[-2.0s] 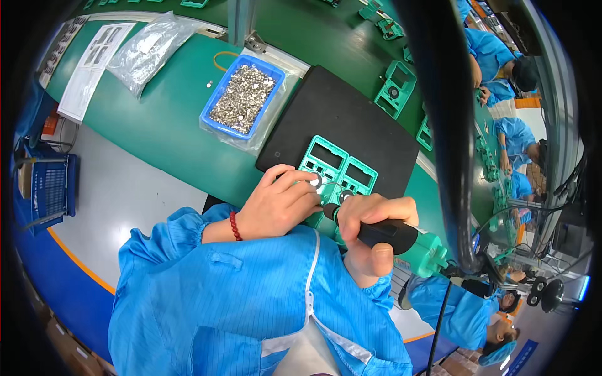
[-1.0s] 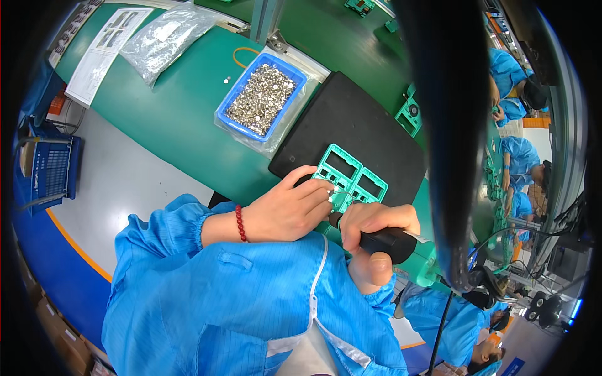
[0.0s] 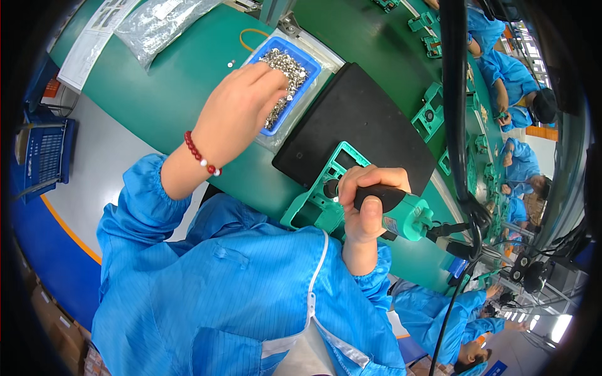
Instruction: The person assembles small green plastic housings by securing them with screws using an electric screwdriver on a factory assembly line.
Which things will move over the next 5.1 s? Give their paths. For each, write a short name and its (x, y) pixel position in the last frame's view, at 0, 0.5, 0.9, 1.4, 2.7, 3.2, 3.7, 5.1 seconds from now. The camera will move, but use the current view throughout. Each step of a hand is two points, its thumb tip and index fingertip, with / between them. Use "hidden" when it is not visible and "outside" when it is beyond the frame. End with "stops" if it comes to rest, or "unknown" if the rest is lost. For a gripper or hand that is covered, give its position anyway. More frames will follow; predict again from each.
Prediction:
green and black electric screwdriver: (395, 207) (393, 198) (406, 216) (425, 277) (428, 241) (422, 231) (419, 227) (419, 226)
green plastic housing with speaker: (332, 216) (332, 216) (332, 216) (332, 216) (332, 216) (332, 216) (332, 216) (363, 201)
left hand: (283, 96)/(278, 90) (296, 175)/(301, 167) (317, 210)/(321, 203) (328, 218)/(326, 205) (257, 90)/(256, 87) (285, 101)/(276, 98) (323, 170)/(319, 165) (335, 234)/(340, 226)
right hand: (366, 203)/(366, 177) (357, 194)/(357, 171) (370, 205)/(380, 178) (412, 291)/(401, 240) (415, 239)/(410, 211) (408, 230)/(403, 204) (397, 225)/(396, 199) (398, 225)/(396, 200)

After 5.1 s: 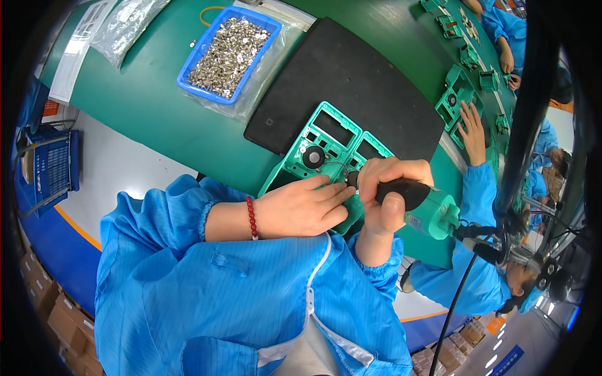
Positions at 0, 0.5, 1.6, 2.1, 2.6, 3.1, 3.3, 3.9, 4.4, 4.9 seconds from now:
green and black electric screwdriver: (419, 202) (420, 196) (445, 292) (440, 282) (442, 215) (434, 206) (435, 205) (474, 243) (459, 240) (455, 240)
left hand: (328, 215)/(333, 206) (339, 214)/(344, 204) (345, 220)/(348, 207) (348, 221)/(359, 199) (337, 205)/(353, 183) (334, 204)/(352, 183) (336, 205)/(354, 184) (340, 198)/(361, 179) (230, 70)/(229, 64) (216, 55)/(224, 48)
right hand: (389, 202)/(388, 169) (385, 179)/(393, 166) (401, 311)/(427, 257) (380, 281)/(420, 248) (421, 200)/(427, 182) (407, 189)/(416, 175) (418, 196)/(416, 175) (457, 256)/(486, 198) (442, 247)/(463, 202) (419, 240)/(462, 205)

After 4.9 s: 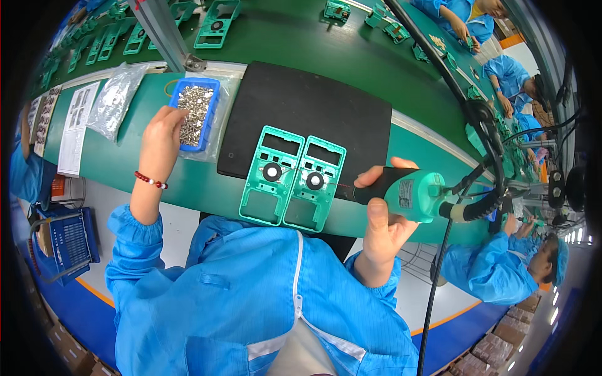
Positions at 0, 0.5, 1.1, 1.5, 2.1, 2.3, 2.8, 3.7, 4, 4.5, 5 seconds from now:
green and black electric screwdriver: (403, 191) (403, 217) (393, 233) (392, 233) (374, 197) (377, 195) (372, 195) (379, 198) (436, 170) (432, 145) (421, 151)
green plastic housing with speaker: (271, 174) (271, 174) (271, 174) (271, 174) (271, 174) (271, 174) (271, 174) (271, 174) (274, 173) (284, 175) (326, 158)
green plastic housing with speaker: (314, 182) (314, 182) (314, 182) (314, 182) (318, 182) (318, 181) (318, 181) (316, 181) (318, 183) (336, 185) (382, 168)
left hand: (181, 119)/(186, 112) (306, 205)/(308, 195) (313, 213)/(315, 202) (316, 218)/(319, 197) (314, 224)/(314, 186) (313, 224)/(315, 186) (315, 222)/(313, 188) (311, 225)/(312, 191) (284, 233)/(293, 214) (297, 229)/(291, 217) (331, 194)/(315, 188)
right hand: (360, 203)/(397, 157) (353, 210)/(367, 183) (343, 228)/(361, 202) (335, 231)/(355, 203) (338, 181)/(351, 173) (338, 179)/(351, 174) (329, 184)/(346, 175) (332, 184)/(352, 171) (397, 150)/(408, 149) (410, 126)/(416, 127) (407, 135)/(411, 138)

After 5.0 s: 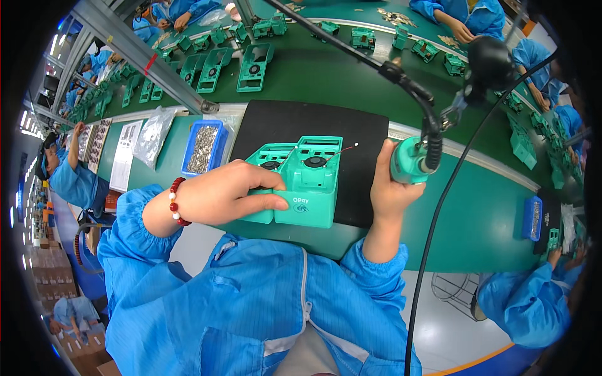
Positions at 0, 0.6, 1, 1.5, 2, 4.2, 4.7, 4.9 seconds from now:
green and black electric screwdriver: (407, 160) (373, 172) (381, 171) (393, 175) (349, 176) (311, 173) (316, 188) (327, 192)
green plastic housing with speaker: (266, 174) (340, 84) (367, 74) (376, 77) stops
green plastic housing with speaker: (312, 179) (379, 89) (397, 81) (408, 84) stops
left hand: (283, 208)/(277, 204) (363, 118)/(356, 112) (383, 102)/(382, 91) (230, 119)/(229, 117) (194, 84)/(195, 81) unknown
right hand: (386, 144)/(392, 146) (358, 165)/(379, 158) (361, 154)/(374, 158) (369, 161)/(385, 157) (321, 167)/(335, 158) (280, 181)/(316, 151) (286, 197)/(324, 165) (295, 201)/(336, 171)

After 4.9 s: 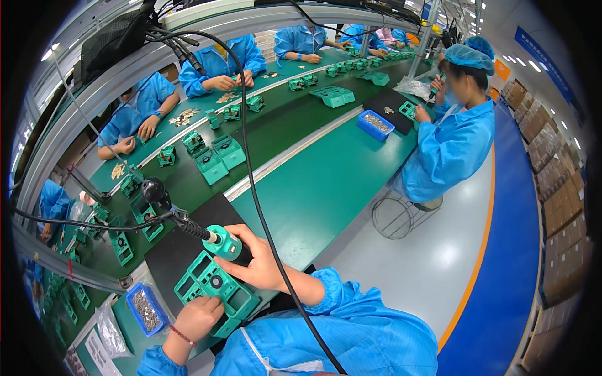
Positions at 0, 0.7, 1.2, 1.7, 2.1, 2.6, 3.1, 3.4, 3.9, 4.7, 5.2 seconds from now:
green and black electric screwdriver: (227, 243) (225, 244) (212, 245) (209, 249) (210, 254) (199, 273) (197, 274) (198, 285) (204, 277) (212, 257) (218, 256)
green plastic housing with speaker: (196, 290) (195, 301) (184, 301) stops
green plastic housing with speaker: (221, 285) (238, 286) stops
left hand: (217, 315)/(220, 309) (243, 328)/(239, 313) (229, 325)/(226, 317) (152, 316)/(151, 316) (161, 316)/(159, 316) (218, 308)/(212, 304) (226, 302)/(218, 298) (225, 304)/(216, 300) (206, 304)/(185, 288) (136, 321)/(135, 317) (152, 316)/(150, 314)
right hand: (218, 262)/(220, 230) (215, 272)/(209, 233) (205, 265)/(200, 231) (202, 269)/(196, 238) (194, 276)/(188, 255) (183, 295)/(178, 276) (184, 303)/(192, 281) (189, 309)/(185, 289) (197, 305)/(191, 283) (197, 269)/(202, 258) (201, 270)/(207, 265)

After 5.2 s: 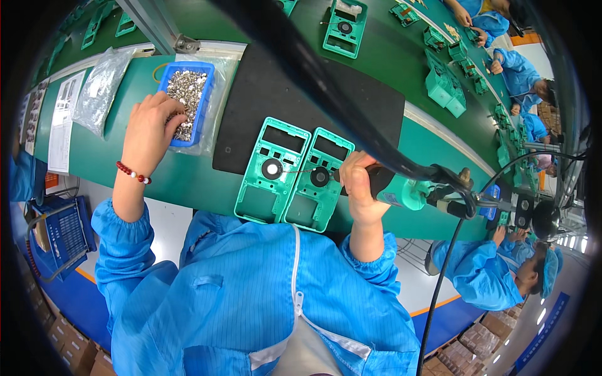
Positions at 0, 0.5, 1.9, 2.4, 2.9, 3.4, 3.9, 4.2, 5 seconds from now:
green and black electric screwdriver: (393, 185) (385, 177) (385, 248) (418, 245) (369, 241) (343, 169) (329, 159) (328, 151) (353, 162)
green plastic housing with speaker: (319, 178) (319, 178) (319, 178) (319, 178) (319, 178) (319, 178) (319, 178) (319, 178) (310, 160)
left hand: (180, 117)/(180, 110) (203, 127)/(201, 125) (298, 205)/(298, 197) (292, 208)/(298, 197) (287, 205)/(293, 192) (176, 100)/(176, 93) (173, 95)/(168, 97) (180, 95)/(173, 102) (290, 198)/(294, 190)
right hand: (349, 165)/(357, 165) (328, 170)/(351, 157) (320, 241)/(348, 213) (308, 249)/(335, 214) (287, 243)/(314, 207) (294, 156)/(311, 143) (282, 145)/(298, 139) (276, 146)/(293, 137) (294, 158)/(318, 139)

